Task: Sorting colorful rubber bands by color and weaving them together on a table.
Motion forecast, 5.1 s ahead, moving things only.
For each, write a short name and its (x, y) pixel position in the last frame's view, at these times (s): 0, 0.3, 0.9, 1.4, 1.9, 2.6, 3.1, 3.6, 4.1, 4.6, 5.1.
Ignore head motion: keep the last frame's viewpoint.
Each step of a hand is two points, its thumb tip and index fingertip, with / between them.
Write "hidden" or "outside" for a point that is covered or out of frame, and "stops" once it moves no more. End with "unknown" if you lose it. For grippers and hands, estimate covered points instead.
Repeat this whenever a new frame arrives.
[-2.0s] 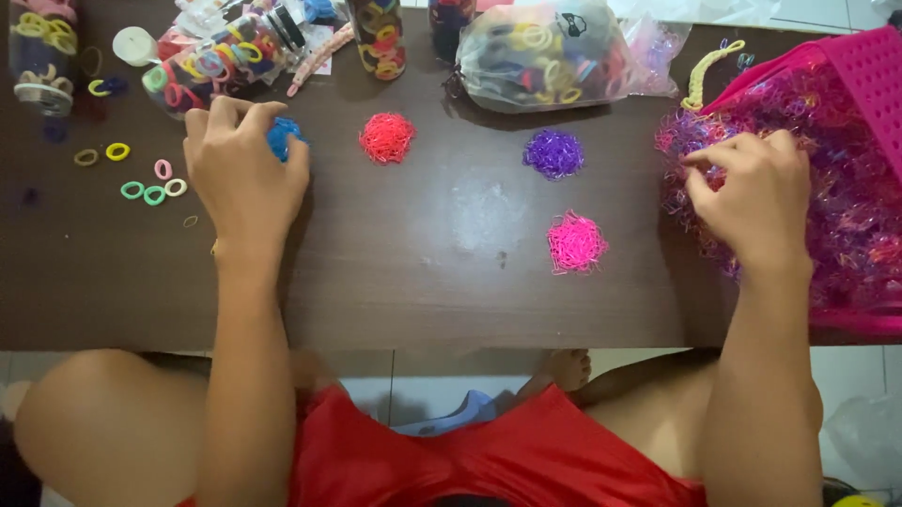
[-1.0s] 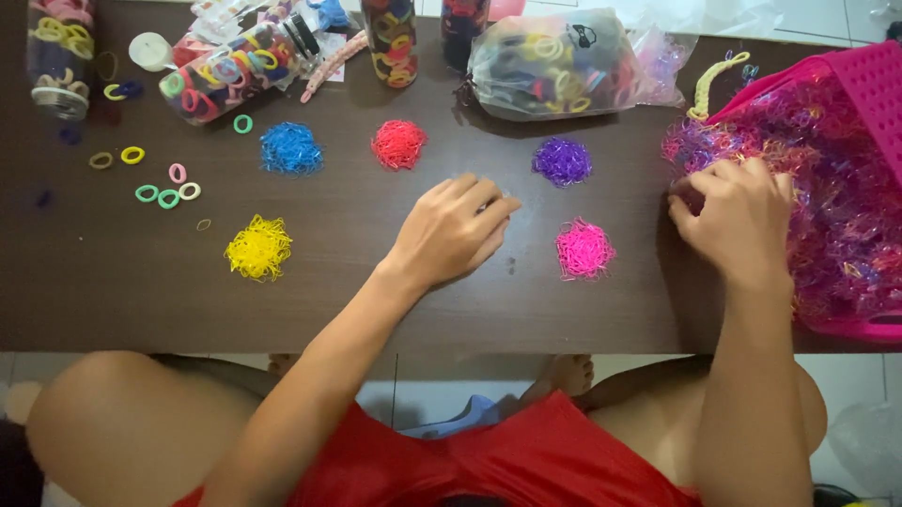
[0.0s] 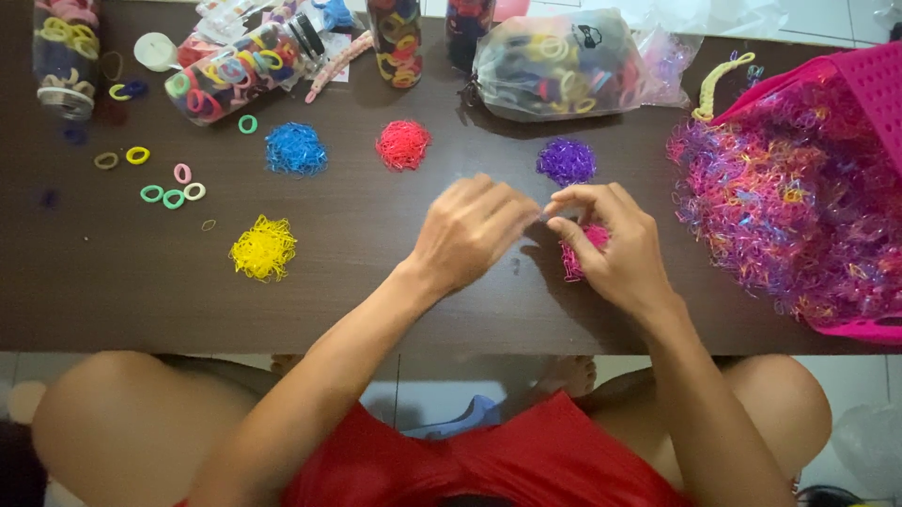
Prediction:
small red rubber band: (544, 215) (420, 129) hidden hidden hidden hidden hidden hidden hidden hidden hidden
left hand: (527, 204)/(529, 201) (413, 129)/(416, 130) (410, 141)/(405, 121) (484, 208)/(487, 194) stops
right hand: (553, 219)/(558, 199) (613, 183)/(615, 172) (710, 176)/(702, 164) (754, 179)/(730, 146) (724, 183)/(713, 171) (771, 174)/(763, 166) (740, 233)/(736, 213) (750, 226)/(743, 203) (737, 220)/(737, 203) (740, 201)/(739, 193) (675, 189)/(677, 180)

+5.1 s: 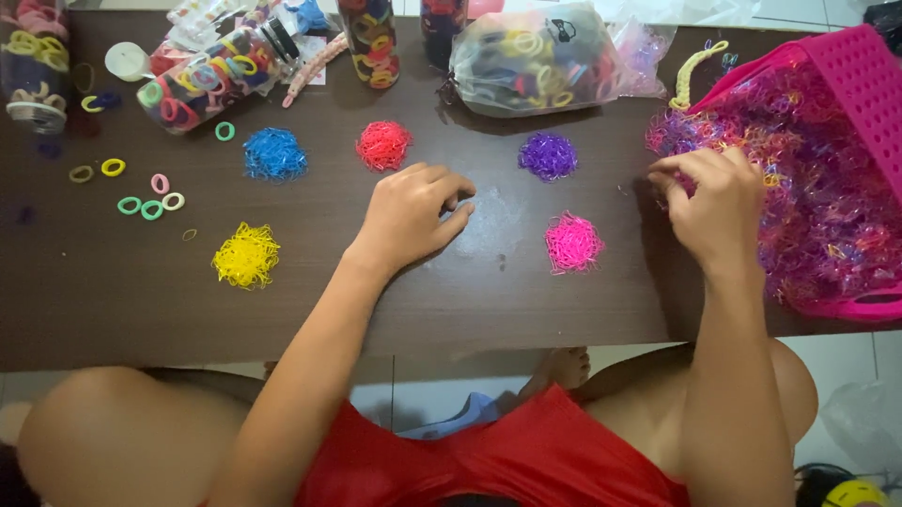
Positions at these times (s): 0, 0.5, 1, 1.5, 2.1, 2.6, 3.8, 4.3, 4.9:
small purple rubber band: (650, 172) (613, 189) hidden hidden hidden hidden hidden hidden hidden
right hand: (656, 178)/(657, 170) (622, 197)/(627, 189) (603, 155)/(604, 152) (715, 170)/(711, 158) (656, 182)/(672, 177) (623, 225)/(619, 215) (702, 168)/(688, 164) (718, 193)/(715, 180) (712, 183)/(718, 176)

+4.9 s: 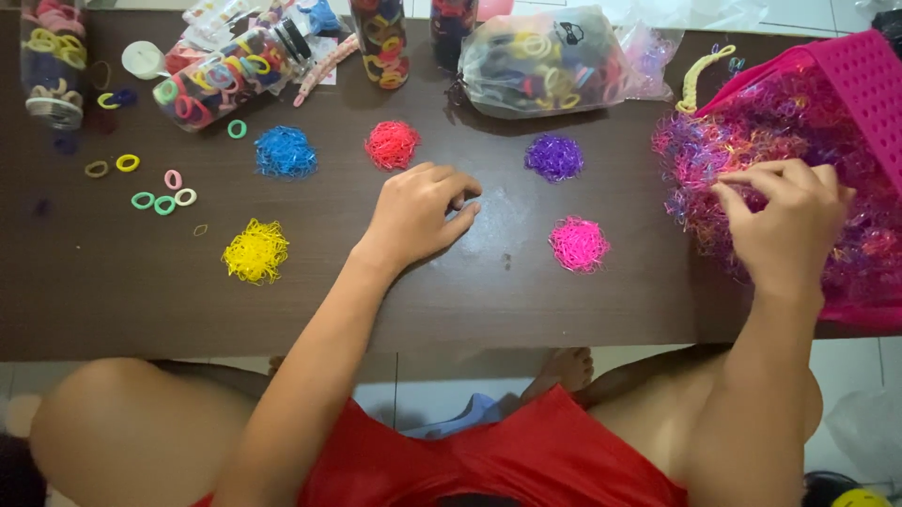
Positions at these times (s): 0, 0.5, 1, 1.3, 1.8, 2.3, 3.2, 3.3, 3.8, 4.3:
small yellow rubber band: hidden (729, 162) (548, 223) (470, 201) (254, 229) hidden hidden hidden hidden hidden
small blue rubber band: hidden hidden hidden hidden hidden hidden hidden hidden (607, 176) (496, 250)
left hand: (469, 206)/(474, 193) (467, 205)/(472, 192) (545, 233)/(542, 221) (456, 202)/(452, 199) (239, 236)/(235, 231) (288, 230)/(263, 214) (414, 227)/(417, 211) (421, 225)/(420, 205) (442, 232)/(441, 210) (490, 253)/(492, 245)
right hand: (723, 185)/(729, 178) (735, 174)/(735, 162) (550, 230)/(550, 222) (551, 231)/(552, 206) (601, 207)/(600, 191) (689, 175)/(691, 161) (655, 171)/(676, 156) (655, 169)/(676, 160) (615, 182)/(615, 180) (504, 249)/(502, 246)

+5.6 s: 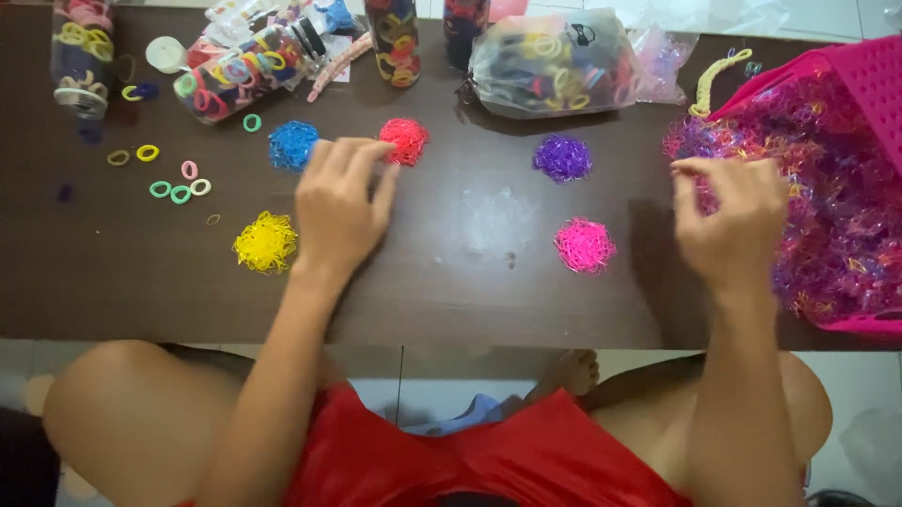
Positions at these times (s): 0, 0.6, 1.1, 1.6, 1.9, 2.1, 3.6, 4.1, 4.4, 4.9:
small red rubber band: hidden hidden (669, 152) (531, 234) (526, 239) (527, 243) hidden hidden hidden hidden
left hand: (390, 168)/(388, 147) (444, 209)/(444, 203) (449, 212)/(447, 204) (522, 240)/(520, 231) (519, 241)/(519, 231) (518, 244)/(517, 241) (481, 206)/(482, 199) stops
right hand: (685, 178)/(680, 166) (675, 167)/(688, 161) (675, 151)/(675, 147) (537, 233)/(548, 217) (530, 236)/(538, 222) (532, 236)/(539, 224) (697, 181)/(701, 169) (684, 180)/(694, 168) (684, 178)/(686, 163) (685, 175)/(691, 171)

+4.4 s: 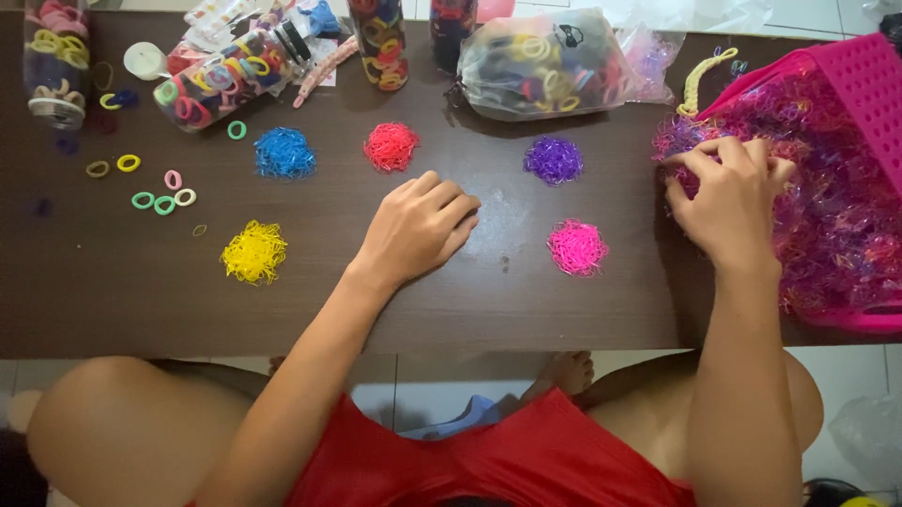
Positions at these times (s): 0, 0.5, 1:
right hand: (671, 176)/(673, 161) (673, 173)/(679, 169) (590, 173)/(593, 154)

